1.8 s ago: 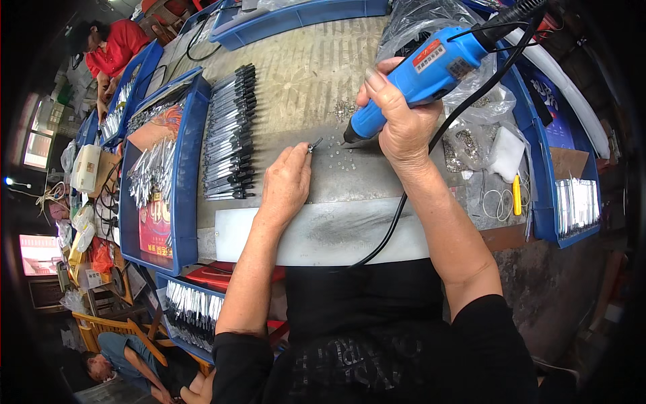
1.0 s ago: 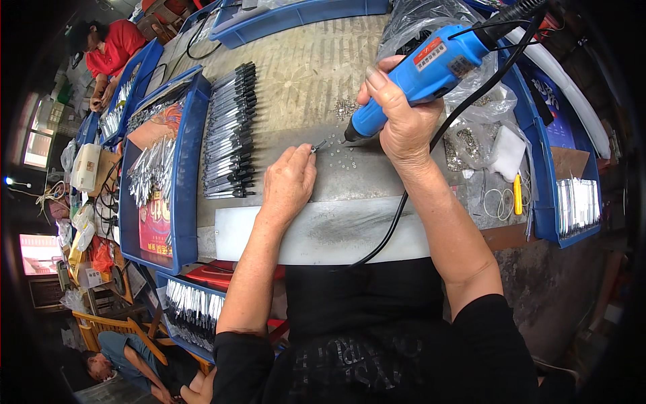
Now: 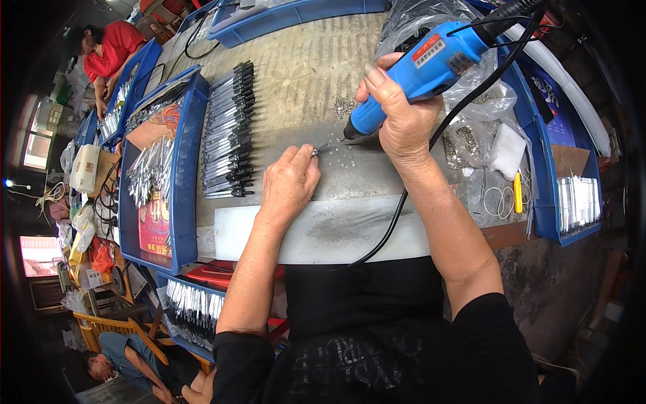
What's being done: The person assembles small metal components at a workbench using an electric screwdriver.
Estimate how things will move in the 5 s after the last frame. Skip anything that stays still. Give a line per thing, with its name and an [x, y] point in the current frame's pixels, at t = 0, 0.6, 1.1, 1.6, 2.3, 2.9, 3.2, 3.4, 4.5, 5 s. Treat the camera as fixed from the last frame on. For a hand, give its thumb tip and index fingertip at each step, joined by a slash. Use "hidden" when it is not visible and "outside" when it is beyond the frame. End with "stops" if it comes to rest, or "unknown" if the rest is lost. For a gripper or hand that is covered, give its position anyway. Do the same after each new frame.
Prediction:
silver compass with black head: [314, 151] [314, 151] [313, 150] [313, 150] [306, 151] [304, 137] [307, 142] [308, 149] [314, 140] [314, 139]
left hand: [312, 159]/[310, 147] [311, 160]/[310, 145] [309, 157]/[309, 145] [311, 158]/[309, 146] [300, 158]/[300, 144] [300, 146]/[296, 138] [302, 149]/[299, 141] [305, 154]/[301, 146] [311, 145]/[306, 138] [312, 146]/[305, 141]

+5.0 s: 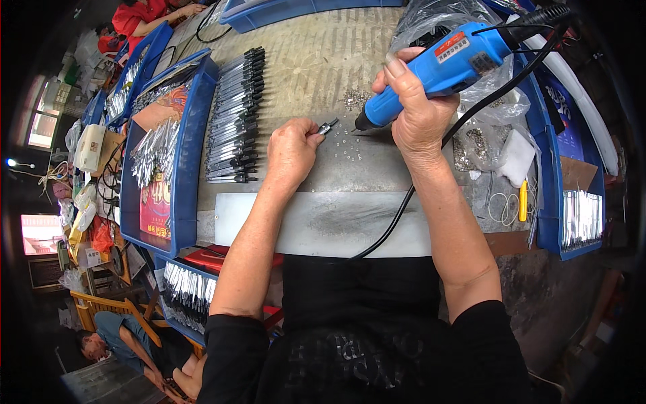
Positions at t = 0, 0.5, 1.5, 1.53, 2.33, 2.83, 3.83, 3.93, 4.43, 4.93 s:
blue electric screwdriver: [446, 65] [431, 59] [361, 41] [361, 40] [330, 37] [343, 36] [421, 53] [419, 51] [382, 49] [371, 53]
silver compass with black head: [322, 129] [326, 129] hidden hidden [337, 132] [338, 128] [343, 155] stops
right hand: [392, 60]/[398, 54] [373, 61]/[383, 53] [307, 62]/[325, 48] [307, 62]/[324, 48] [286, 75]/[298, 59] [290, 69]/[305, 48] [364, 56]/[379, 43] [362, 57]/[377, 44] [327, 81]/[340, 63] [317, 87]/[331, 68]

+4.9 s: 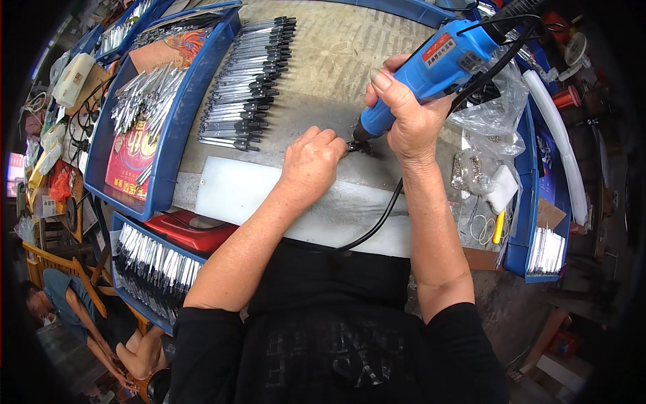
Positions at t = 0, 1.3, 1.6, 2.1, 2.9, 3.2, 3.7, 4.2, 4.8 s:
blue electric screwdriver: [436, 67] [478, 106] [480, 108] [486, 112] [487, 113] [485, 111] [489, 111] [480, 101] [472, 84]
silver compass with black head: [350, 146] [337, 163] [316, 166] [308, 167] stops
silver compass with black head: hidden hidden hidden hidden [259, 91] [282, 90] [328, 132] [319, 130] [319, 127]
left hand: [339, 154]/[337, 150] [329, 161]/[326, 156] [309, 166]/[312, 156] [238, 129]/[237, 120] [250, 100]/[254, 90] [266, 97]/[273, 85] [311, 134]/[316, 128] [311, 134]/[312, 126] [311, 131]/[312, 123]
right hand: [378, 76]/[389, 63] [431, 81]/[444, 75] [448, 83]/[456, 78] [456, 85]/[463, 80] [456, 89]/[465, 83] [457, 86]/[464, 83] [459, 84]/[466, 83] [443, 80]/[451, 78] [436, 77]/[449, 78]

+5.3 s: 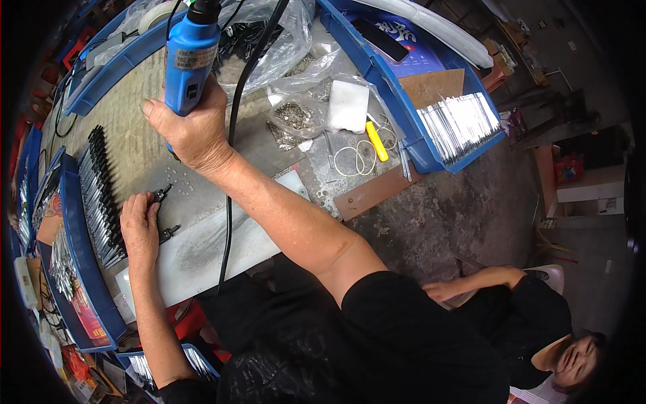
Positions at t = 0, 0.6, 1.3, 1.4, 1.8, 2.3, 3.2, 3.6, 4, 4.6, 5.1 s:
blue electric screwdriver: [188, 69] [189, 70] [214, 69] [216, 68] [215, 69] [215, 69] [215, 69] [215, 71] [221, 74] [219, 73] [213, 74]
silver compass with black head: [157, 196] [158, 197] [170, 189] [170, 193] [161, 190] [166, 187] [163, 193] [163, 193] [168, 190] [162, 189] [174, 189]
left hand: [153, 205]/[148, 198] [156, 206]/[149, 199] [166, 197]/[161, 191] [166, 200]/[160, 194] [159, 197]/[153, 194] [163, 194]/[158, 191] [160, 202]/[155, 197] [163, 200]/[156, 195] [166, 196]/[161, 193] [163, 196]/[157, 193] [173, 196]/[167, 193]
right hand: [150, 110]/[169, 86] [150, 107]/[168, 86] [168, 91]/[180, 79] [170, 89]/[182, 77] [169, 91]/[184, 74] [169, 89]/[184, 73] [169, 91]/[183, 74] [171, 89]/[185, 74] [179, 85]/[192, 69] [179, 85]/[191, 71] [169, 88]/[185, 77]

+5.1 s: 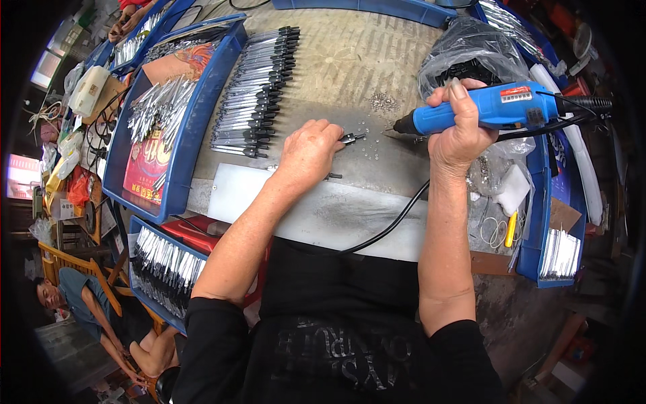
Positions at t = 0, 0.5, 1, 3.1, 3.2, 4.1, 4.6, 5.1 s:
blue electric screwdriver: [493, 107] [490, 105] [488, 103] hidden [422, 70] [381, 55] [471, 94] [472, 100]

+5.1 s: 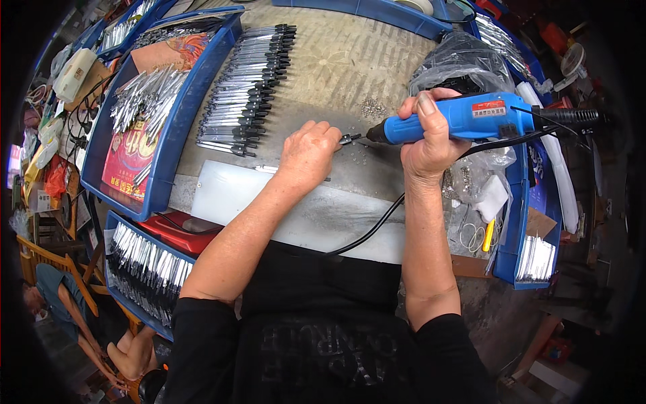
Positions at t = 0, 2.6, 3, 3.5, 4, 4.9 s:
blue electric screwdriver: [466, 117] [466, 116] [465, 117] [465, 116] [457, 104] [415, 77]
silver compass with black head: [344, 139] [327, 130] [333, 138] [334, 138] [336, 137] [340, 140]
left hand: [337, 146]/[331, 142] [322, 136]/[318, 131] [326, 144]/[321, 139] [328, 144]/[322, 140] [328, 143]/[323, 141] [333, 145]/[327, 144]
right hand: [424, 97]/[439, 87] [422, 99]/[435, 92] [424, 99]/[432, 92] [422, 100]/[433, 92] [411, 90]/[422, 81] [364, 75]/[378, 66]

